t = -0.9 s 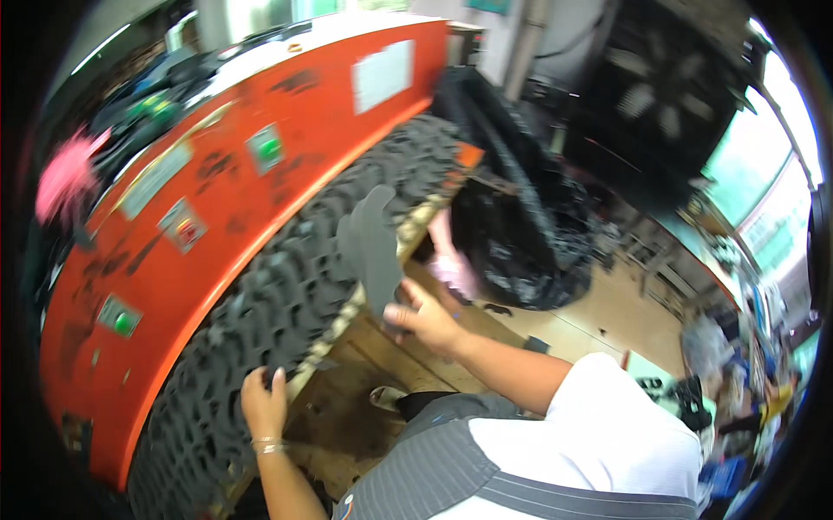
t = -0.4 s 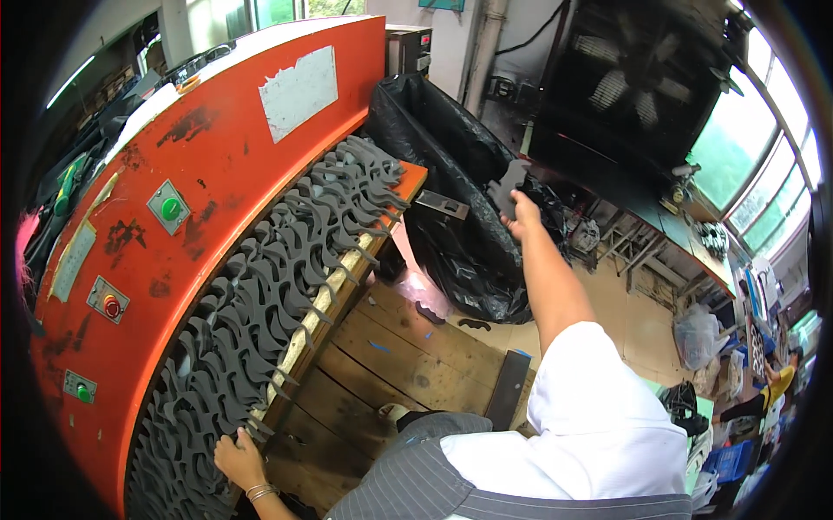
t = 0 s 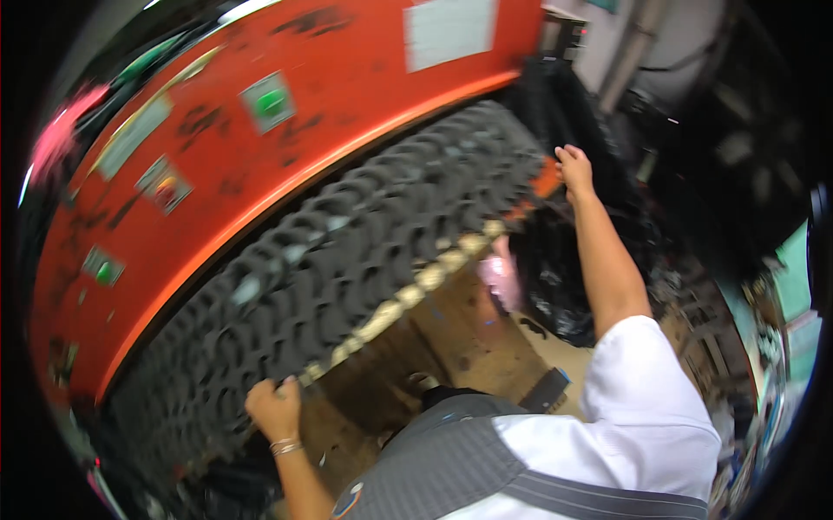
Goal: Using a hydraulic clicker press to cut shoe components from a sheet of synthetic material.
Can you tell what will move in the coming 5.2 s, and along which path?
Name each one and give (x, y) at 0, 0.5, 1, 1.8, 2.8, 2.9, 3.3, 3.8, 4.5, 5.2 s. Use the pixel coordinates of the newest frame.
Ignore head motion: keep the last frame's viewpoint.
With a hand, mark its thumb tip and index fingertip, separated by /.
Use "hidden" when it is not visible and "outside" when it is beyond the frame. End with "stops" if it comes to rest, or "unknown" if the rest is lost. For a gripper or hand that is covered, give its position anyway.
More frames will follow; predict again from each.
metal cutting die: hidden (230, 258) (212, 252) (204, 256) (212, 300) (212, 300) hidden hidden hidden (222, 253)
stack of curved gray cut pieces: hidden hidden hidden (205, 297) (137, 258) (146, 269) (213, 392) (277, 408) (262, 389) (162, 345)
gray synthetic sheet with cutouts: (312, 279) (277, 306) (221, 343) (221, 343) (221, 343) (221, 343) (221, 343) (260, 364) (272, 344) (265, 298)
sliding press table with cutting board: (384, 316) (354, 402) (334, 410) (334, 410) (334, 410) (334, 410) (334, 410) (310, 423) (301, 411) (290, 413)
left hand: (288, 382)/(276, 394) (329, 424)/(318, 413) (212, 286)/(224, 275) (212, 298)/(215, 288) (146, 269)/(133, 265) (153, 280)/(141, 274) (222, 399)/(226, 394) (286, 427)/(268, 417) (275, 407)/(260, 401) (159, 336)/(168, 326)
right hand: (550, 149)/(556, 147) (238, 296)/(245, 268) (261, 276)/(264, 250) (230, 292)/(246, 267) (301, 75)/(346, 42) (311, 82)/(359, 47) (282, 363)/(279, 342) (340, 414)/(331, 400) (326, 384)/(320, 376) (235, 288)/(252, 274)

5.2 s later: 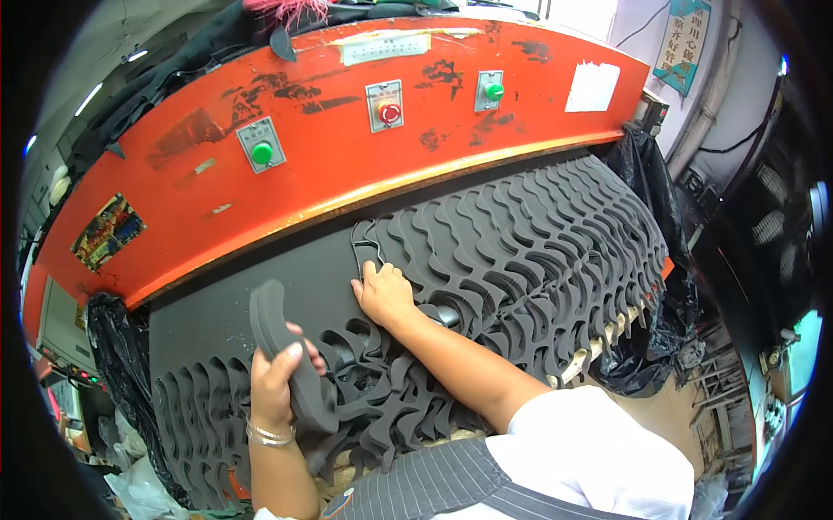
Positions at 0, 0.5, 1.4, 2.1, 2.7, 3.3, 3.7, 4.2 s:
metal cutting die: (367, 247) (337, 318) (343, 256) (351, 299) hidden hidden hidden hidden
stack of curved gray cut pieces: (292, 357) (301, 320) (321, 317) (276, 292) (328, 395) (556, 340) (672, 309) hidden
gray synthetic sheet with cutouts: (416, 305) (416, 305) (416, 305) (416, 305) (416, 305) (407, 304) (449, 260) (462, 254)
sliding press table with cutting board: (547, 383) (547, 383) (547, 383) (547, 383) (547, 383) (481, 375) (519, 331) (534, 320)
left hand: (296, 349)/(298, 332) (350, 343)/(336, 311) (327, 319)/(329, 296) (298, 299)/(286, 282) (311, 400)/(318, 359) (390, 411)/(352, 400) (371, 401)/(347, 386) (375, 417)/(346, 409)
right hand: (352, 283)/(372, 271) (366, 391)/(355, 357) (358, 327)/(361, 290) (454, 205)/(468, 167) (469, 327)/(464, 262) (564, 381)/(551, 349) (675, 321)/(671, 315) (654, 247)/(650, 250)

